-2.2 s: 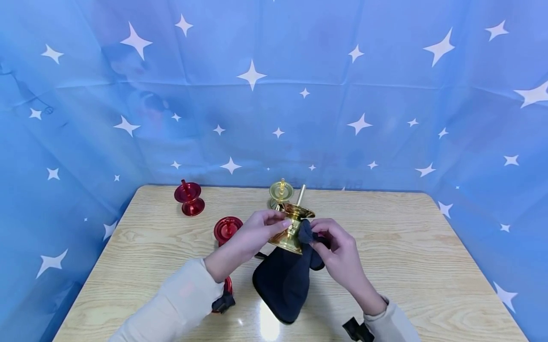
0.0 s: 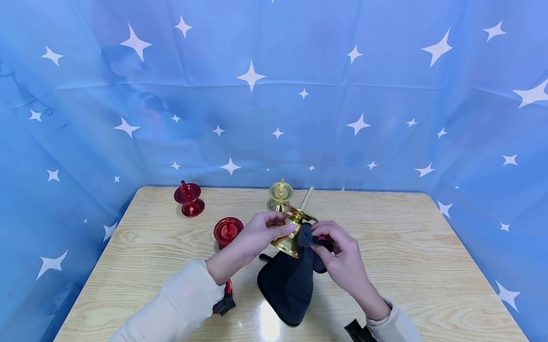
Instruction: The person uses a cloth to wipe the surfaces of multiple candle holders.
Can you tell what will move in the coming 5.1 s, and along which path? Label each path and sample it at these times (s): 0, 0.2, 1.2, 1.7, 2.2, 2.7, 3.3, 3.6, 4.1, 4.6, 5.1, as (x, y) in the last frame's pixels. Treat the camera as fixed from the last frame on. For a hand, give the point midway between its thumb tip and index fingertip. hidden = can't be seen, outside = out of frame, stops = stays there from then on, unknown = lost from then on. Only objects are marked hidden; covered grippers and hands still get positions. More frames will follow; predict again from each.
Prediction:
gold candle holder: (293, 229) (293, 231) (293, 234) (274, 207) (229, 186) (222, 203) (226, 205) (231, 201) (233, 196) stops
left hand: (300, 224) (299, 219) (294, 216) (269, 197) (223, 178) (216, 197) (222, 204) (228, 202) (228, 199) (207, 205) (187, 201)
right hand: (319, 242) (322, 241) (320, 240) (323, 239) (332, 241) (335, 243) stops

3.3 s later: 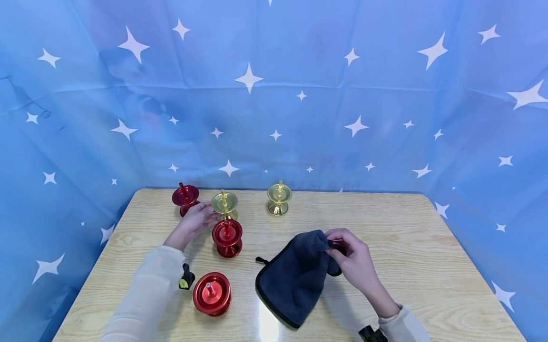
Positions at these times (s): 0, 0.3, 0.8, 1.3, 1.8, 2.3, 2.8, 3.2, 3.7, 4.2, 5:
gold candle holder: (224, 206) (229, 203) (232, 197) stops
red candle holder: (186, 199) (186, 199) (186, 199) (186, 199) (186, 202) (187, 196) (225, 188) (266, 207) (290, 229) (292, 233) (289, 235)
dark navy cloth: (295, 277) (295, 277) (295, 278) (296, 278) (297, 277) (297, 277) (296, 276) (296, 275) (314, 255) (299, 265) (298, 268)
left hand: (220, 206) (226, 204) (226, 200) (205, 207) (185, 203) (186, 198) (222, 184) (261, 201) (284, 222) (289, 225) (289, 227)
right hand: (334, 245) (334, 246) (333, 246) (334, 245) (335, 247) (335, 245) (335, 240) (334, 237) (345, 221) (326, 222) (307, 232)

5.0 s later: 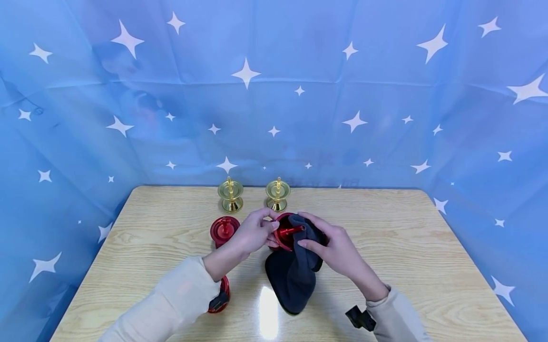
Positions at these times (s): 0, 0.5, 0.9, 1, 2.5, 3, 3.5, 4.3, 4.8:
dark navy cloth: (296, 265) (297, 266) (296, 267) (294, 267) (287, 271) (287, 267) (288, 270) (284, 271) (283, 272)
left hand: (287, 224) (290, 227) (293, 229) (293, 229) (295, 235) (290, 228) (292, 229) (298, 234) (298, 232)
right hand: (305, 229) (304, 235) (304, 235) (304, 235) (310, 234) (320, 228) (304, 237) (306, 238) (309, 235)

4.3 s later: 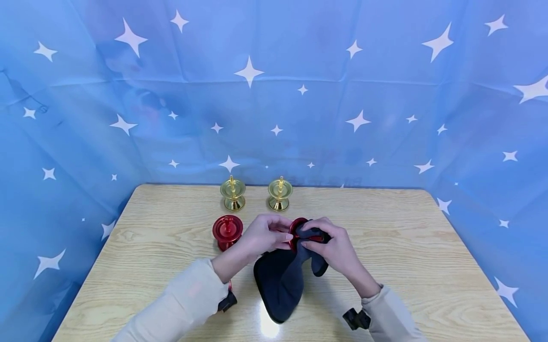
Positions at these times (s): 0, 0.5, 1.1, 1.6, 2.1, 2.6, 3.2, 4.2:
dark navy cloth: (286, 271) (286, 271) (290, 266) (300, 267) (300, 268) (300, 272) (293, 279) (290, 277)
left hand: (301, 233) (301, 232) (292, 228) (291, 225) (290, 224) (294, 233) (289, 227) (289, 224)
right hand: (309, 237) (312, 235) (331, 224) (323, 229) (315, 238) (314, 236) (310, 242) (311, 233)

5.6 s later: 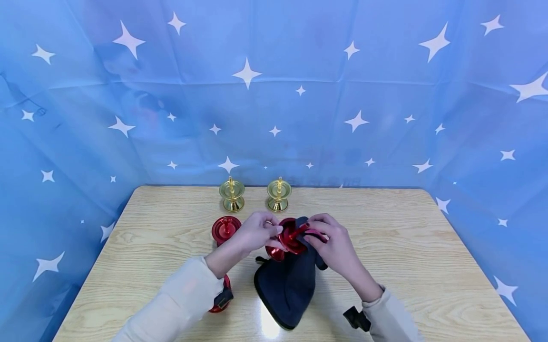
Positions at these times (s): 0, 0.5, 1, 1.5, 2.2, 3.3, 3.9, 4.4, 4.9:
red candle holder: (287, 237) (285, 232) (283, 227) (283, 230) (285, 220) (292, 219) (296, 221) (294, 222) (291, 225)
left hand: (289, 230) (286, 226) (284, 222) (289, 226) (284, 208) (296, 217) (300, 224) (299, 225) (302, 231)
right hand: (309, 234) (308, 233) (304, 242) (307, 238) (317, 231) (319, 223) (318, 223) (316, 226) (312, 227)

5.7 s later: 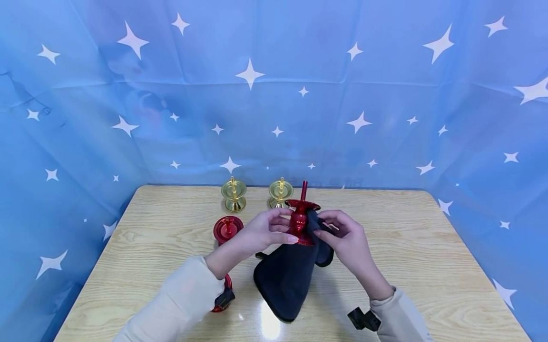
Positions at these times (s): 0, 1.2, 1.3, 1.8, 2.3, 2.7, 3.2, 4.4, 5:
red candle holder: (299, 220) (296, 226) (296, 225) (292, 227) (300, 223) (299, 226) (290, 230) stops
left hand: (302, 225) (303, 229) (302, 230) (301, 234) (301, 229) (304, 234) (303, 236) (301, 234) (304, 237)
right hand: (322, 225) (320, 231) (321, 230) (314, 231) (324, 229) (323, 231) (310, 233) (318, 232) (317, 233)

